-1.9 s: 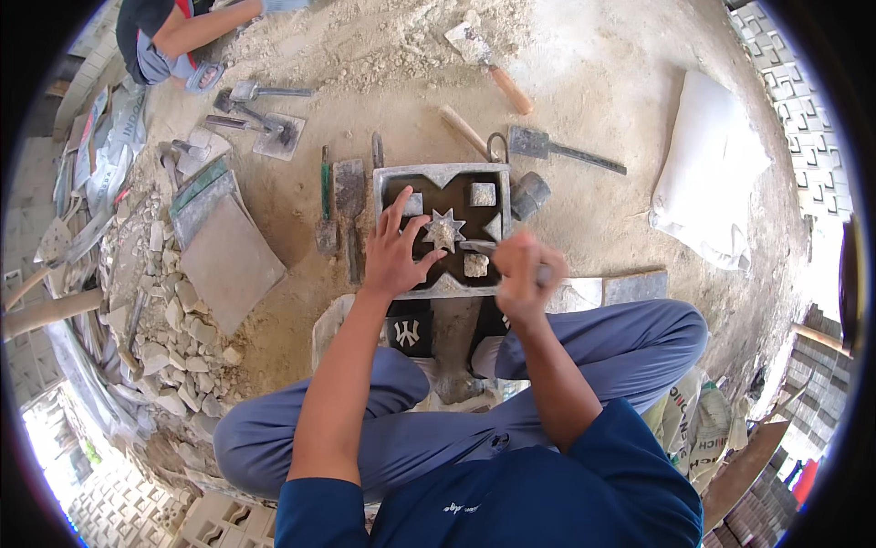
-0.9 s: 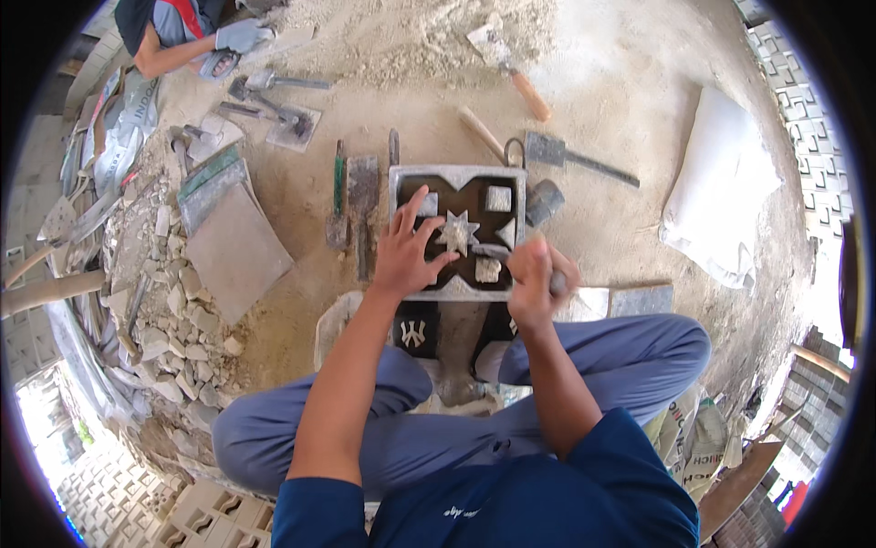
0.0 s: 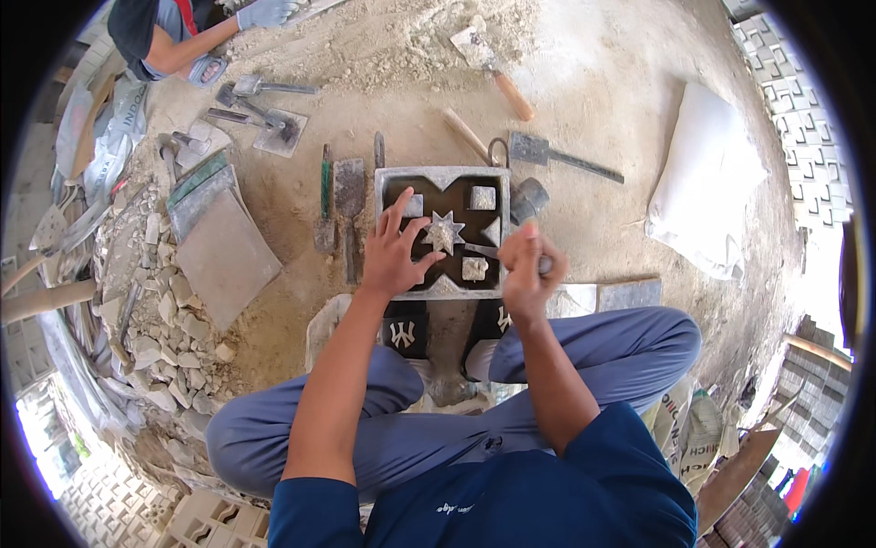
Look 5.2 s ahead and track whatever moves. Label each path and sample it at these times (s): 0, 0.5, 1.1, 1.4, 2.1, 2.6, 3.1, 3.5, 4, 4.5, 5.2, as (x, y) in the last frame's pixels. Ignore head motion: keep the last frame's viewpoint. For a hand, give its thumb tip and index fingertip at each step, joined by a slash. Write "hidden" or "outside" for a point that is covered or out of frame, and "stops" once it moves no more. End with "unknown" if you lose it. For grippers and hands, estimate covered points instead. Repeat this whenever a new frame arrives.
metal tamping tool with flat head: (497, 253) (568, 269) (513, 281) (500, 268) (517, 281) (512, 279) (520, 285) (520, 281) (501, 285) (498, 283) (512, 279)
left hand: (439, 257)/(427, 224) (437, 256)/(427, 223) (439, 256)/(427, 223) (437, 256)/(425, 223) (439, 251)/(425, 219) (444, 254)/(430, 223) (470, 281)/(479, 257) stops
right hand: (527, 232)/(514, 267) (670, 319)/(625, 295) (548, 294)/(533, 295) (512, 252)/(527, 287) (544, 272)/(538, 306) (536, 254)/(533, 290) (574, 263)/(539, 298) (594, 245)/(552, 295) (553, 264)/(527, 296) (555, 269)/(523, 301) (553, 258)/(527, 296)

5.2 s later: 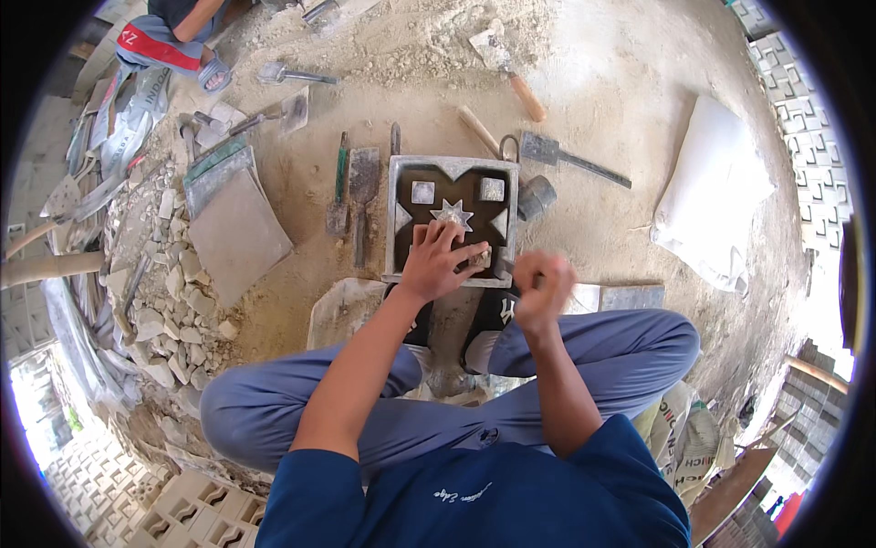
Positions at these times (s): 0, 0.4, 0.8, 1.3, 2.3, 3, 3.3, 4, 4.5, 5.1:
metal tamping tool with flat head: (512, 269) (510, 266) (511, 268) (507, 267) (501, 267) (506, 267) (503, 271) (508, 271) (512, 266) (489, 260)
right hand: (552, 248)/(526, 287) (555, 240)/(536, 280) (550, 245)/(539, 278) (554, 252)/(531, 284) (540, 265)/(524, 292) (547, 267)/(529, 293) (541, 264)/(528, 288) (543, 271)/(533, 296) (547, 261)/(538, 288) (494, 274)/(494, 283)

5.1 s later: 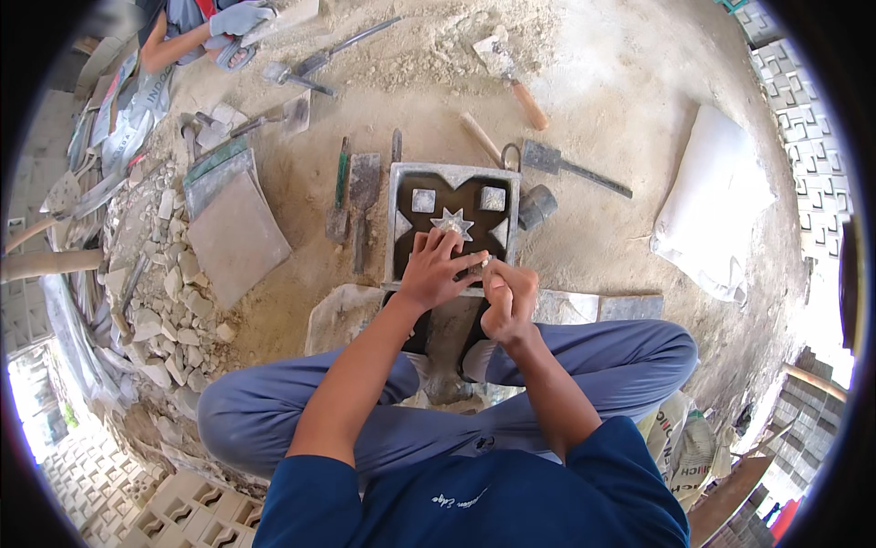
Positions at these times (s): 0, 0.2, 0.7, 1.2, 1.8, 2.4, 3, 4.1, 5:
metal tamping tool with flat head: (491, 263) (497, 268) (498, 266) (505, 258) (520, 270) (508, 256) (510, 270) (511, 260) (513, 272)
right hand: (497, 278)/(496, 286) (506, 285)/(504, 299) (494, 301)/(496, 315) (499, 295)/(503, 311) (524, 299)/(520, 315) (527, 281)/(518, 305) (534, 299)/(521, 319) (526, 283)/(519, 305) (533, 295)/(524, 309)

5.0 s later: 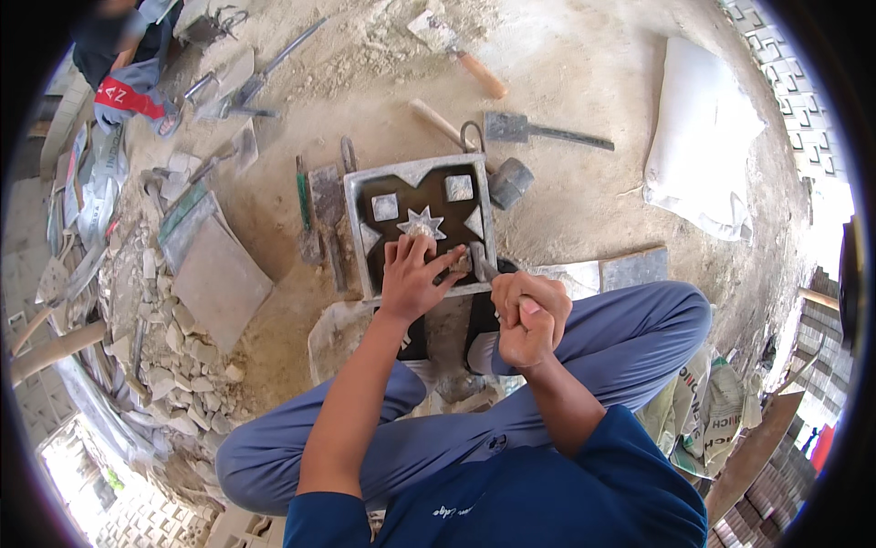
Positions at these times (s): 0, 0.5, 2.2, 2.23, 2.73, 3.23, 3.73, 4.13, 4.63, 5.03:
left hand: (455, 273)/(462, 248) (457, 234)/(452, 202) (472, 194)/(448, 170) (473, 196)/(449, 172) (470, 193)/(452, 177) (434, 157)/(448, 164) (463, 196)/(460, 180) (460, 200)/(461, 177) (458, 196)/(461, 180) (457, 187)/(465, 179)
right hand: (514, 293)/(508, 308) (515, 269)/(507, 287) (510, 278)/(505, 293) (511, 280)/(506, 294) (514, 280)/(511, 294) (513, 276)/(509, 292) (510, 282)/(505, 294) (515, 279)/(508, 293) (523, 287)/(517, 305) (510, 284)/(502, 295)

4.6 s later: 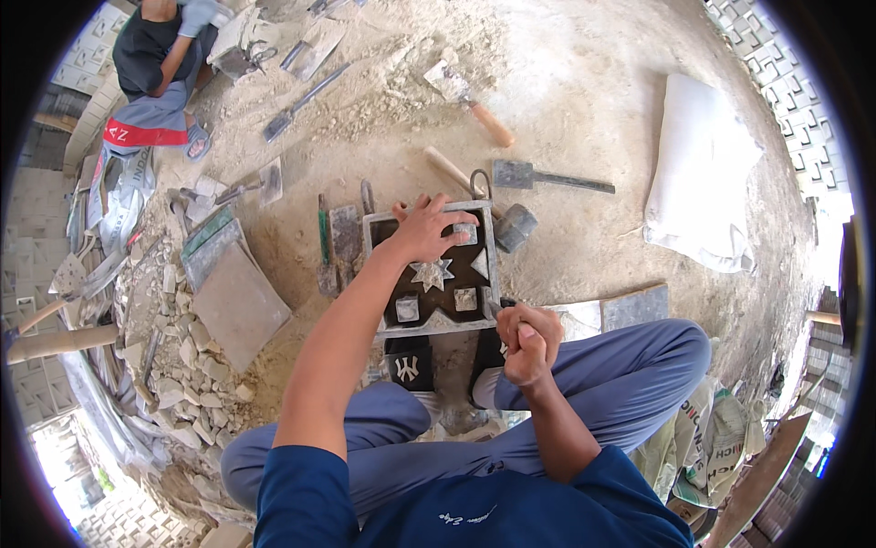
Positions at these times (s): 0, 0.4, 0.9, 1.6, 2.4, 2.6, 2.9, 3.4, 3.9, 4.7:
metal tamping tool with flat head: (495, 308) (487, 300) (488, 303) (489, 315) (503, 334) (493, 329) (483, 321) (475, 325) (467, 329) (472, 321)
left hand: (468, 241)/(472, 226) (468, 232)/(476, 225) (465, 233)/(474, 227) (455, 279)/(457, 245) (465, 304)/(467, 284) (465, 306)/(466, 283) (465, 305)/(465, 284) (461, 295)/(464, 285) (459, 306)/(463, 287) (455, 291)/(459, 288)
right hand: (522, 323)/(517, 340) (510, 320)/(504, 331) (523, 303)/(517, 324) (530, 298)/(513, 323) (577, 326)/(545, 344) (549, 303)/(529, 322) (504, 291)/(492, 314) (498, 317)/(484, 333) (468, 369)/(491, 373) (502, 322)/(507, 357)

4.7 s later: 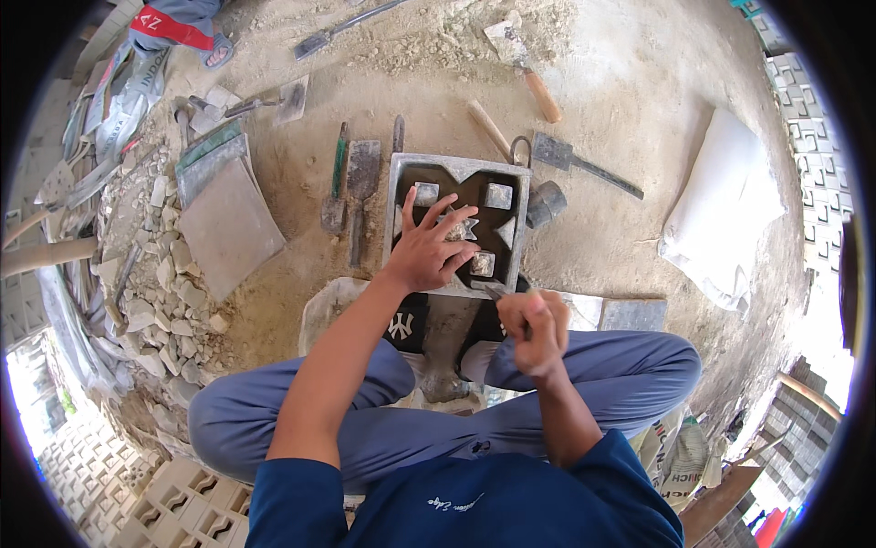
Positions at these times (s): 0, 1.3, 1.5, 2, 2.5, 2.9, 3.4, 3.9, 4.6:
right hand: (534, 300)/(524, 338) (538, 295)/(533, 331) (526, 301)/(532, 333) (519, 324)/(525, 339) (520, 327)/(521, 341) (507, 314)/(509, 327) (512, 314)/(519, 332) (518, 306)/(516, 326) (521, 316)/(515, 338)

